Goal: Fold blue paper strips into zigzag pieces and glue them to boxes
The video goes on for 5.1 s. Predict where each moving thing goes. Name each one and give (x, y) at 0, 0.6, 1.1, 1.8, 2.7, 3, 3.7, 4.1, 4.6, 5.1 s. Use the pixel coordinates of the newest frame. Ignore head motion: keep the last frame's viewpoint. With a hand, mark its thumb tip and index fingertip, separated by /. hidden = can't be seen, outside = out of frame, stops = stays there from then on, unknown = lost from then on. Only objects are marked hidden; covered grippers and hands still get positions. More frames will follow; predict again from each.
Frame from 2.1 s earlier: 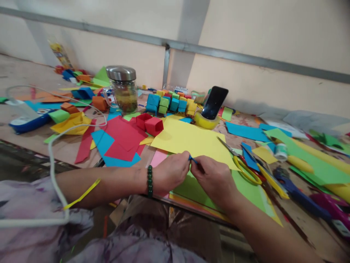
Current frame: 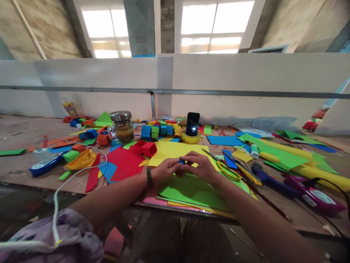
small blue zigzag paper strip: (182, 161) (183, 163) (180, 158) (181, 158) (178, 168) (179, 166) (179, 169) (179, 174) (178, 163) (179, 167)
left hand: (184, 163)/(183, 169) (183, 161)/(186, 171) (181, 161)/(182, 160) (180, 160)/(182, 162) (181, 157)/(183, 165) (179, 166)/(182, 170) (181, 171)/(184, 174) (180, 175)/(187, 167) (176, 152)/(176, 157) (178, 168)/(180, 173)
right hand: (182, 167)/(178, 159) (182, 165)/(180, 163) (188, 158)/(183, 149) (185, 160)/(185, 153) (184, 160)/(189, 167) (184, 159)/(188, 169) (182, 164)/(184, 169) (181, 166)/(182, 164) (184, 160)/(187, 164) (180, 164)/(182, 167)

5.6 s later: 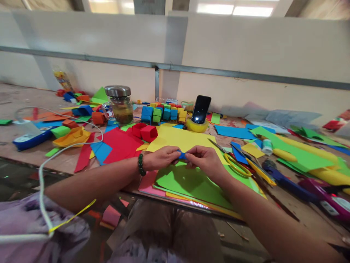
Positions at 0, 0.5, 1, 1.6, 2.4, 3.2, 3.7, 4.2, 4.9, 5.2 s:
small blue zigzag paper strip: (182, 156) (182, 155) (183, 154) (182, 157) (182, 157) (183, 157) (182, 151) (184, 153) (183, 149) (185, 148)
left hand: (184, 154)/(178, 161) (182, 154)/(178, 161) (184, 154)/(181, 160) (185, 159)/(178, 162) (184, 160)/(178, 167) (184, 161)/(180, 168) (182, 156)/(180, 160) (189, 158)/(184, 161) (189, 156)/(188, 156) (186, 150)/(191, 150)
right hand: (183, 154)/(186, 157) (183, 157)/(184, 160) (186, 158)/(185, 161) (184, 155)/(185, 158) (185, 159)/(192, 168) (186, 160)/(193, 169) (186, 159)/(188, 163) (189, 152)/(193, 163) (192, 157)/(189, 158) (185, 154)/(192, 152)

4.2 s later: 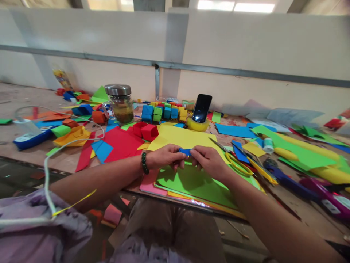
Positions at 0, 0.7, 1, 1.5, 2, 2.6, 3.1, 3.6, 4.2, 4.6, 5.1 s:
small blue zigzag paper strip: (185, 152) (184, 148) (187, 147) (189, 147) (190, 151) (183, 141) (188, 142) (185, 145) (184, 146) (189, 148) hidden
left hand: (190, 157)/(185, 160) (190, 155)/(189, 155) (188, 149)/(192, 149) (188, 153)/(195, 145) (189, 157)/(195, 154) (188, 147)/(180, 138) (186, 145)/(187, 134) (189, 146)/(190, 148) (194, 150)/(195, 147) (189, 144)/(194, 152) (196, 164)/(194, 137)
right hand: (190, 150)/(194, 162) (193, 155)/(191, 157) (187, 153)/(193, 151) (193, 152)/(194, 151) (194, 154)/(194, 156) (194, 149)/(199, 138) (196, 146)/(197, 136) (193, 149)/(190, 146) (186, 151)/(184, 145) (188, 150)/(188, 146) (184, 161)/(180, 158)

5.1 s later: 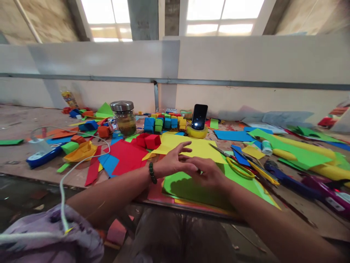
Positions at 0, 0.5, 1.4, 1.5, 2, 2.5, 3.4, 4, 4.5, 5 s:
small blue zigzag paper strip: hidden hidden (194, 166) (195, 167) (185, 179) (187, 166) (191, 154) (182, 149) (206, 208) (175, 209)
left hand: (199, 170)/(195, 145) (212, 204)/(215, 174) (195, 163)/(199, 167) (196, 164)/(198, 171) (201, 211)/(213, 169) (206, 178)/(206, 154) (196, 157)/(199, 156) (186, 153)/(185, 154) (213, 219)/(210, 208) (174, 212)/(176, 205)

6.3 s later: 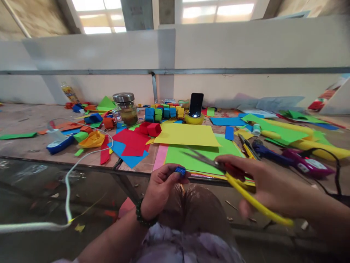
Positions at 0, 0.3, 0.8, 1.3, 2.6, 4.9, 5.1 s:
small blue zigzag paper strip: (180, 171) (182, 173) (181, 177) (176, 180) (187, 129) (171, 125) (171, 126)
yellow-handled scissors: (230, 175) (220, 187) (219, 192) (213, 185) (236, 148) stops
light blue rectangular paper sheet: (227, 121) (227, 121) (227, 121) (227, 121) (227, 121) (229, 118) (222, 111)
left hand: (182, 171)/(183, 169) (183, 176)/(184, 172) (181, 180)/(185, 179) (175, 182)/(180, 179) (190, 131)/(187, 132) (171, 128)/(173, 123) (170, 130)/(173, 124)
right hand: (234, 208)/(215, 160) (225, 228)/(206, 174) (219, 202)/(204, 180) (215, 189)/(202, 175) (224, 138)/(228, 135) (218, 122)/(221, 120) (223, 114)/(226, 111)

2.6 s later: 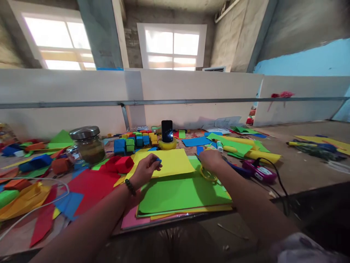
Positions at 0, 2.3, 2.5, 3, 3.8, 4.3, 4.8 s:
small blue zigzag paper strip: (158, 160) (143, 156) (143, 156) (143, 165) stops
light blue rectangular paper sheet: (196, 142) (195, 140) (189, 135) (165, 166) (171, 189) (173, 185) (172, 186)
left hand: (162, 161)/(159, 163) (143, 159)/(146, 152) (142, 161)/(146, 154) (143, 152)/(147, 152) (166, 209)/(170, 209) (169, 209)/(169, 199) (170, 204)/(166, 209)
right hand: (195, 162)/(198, 158) (189, 145)/(190, 142) (191, 137)/(192, 134) (176, 178)/(171, 179) (185, 208)/(182, 208) (187, 204)/(185, 199) (190, 201)/(190, 200)

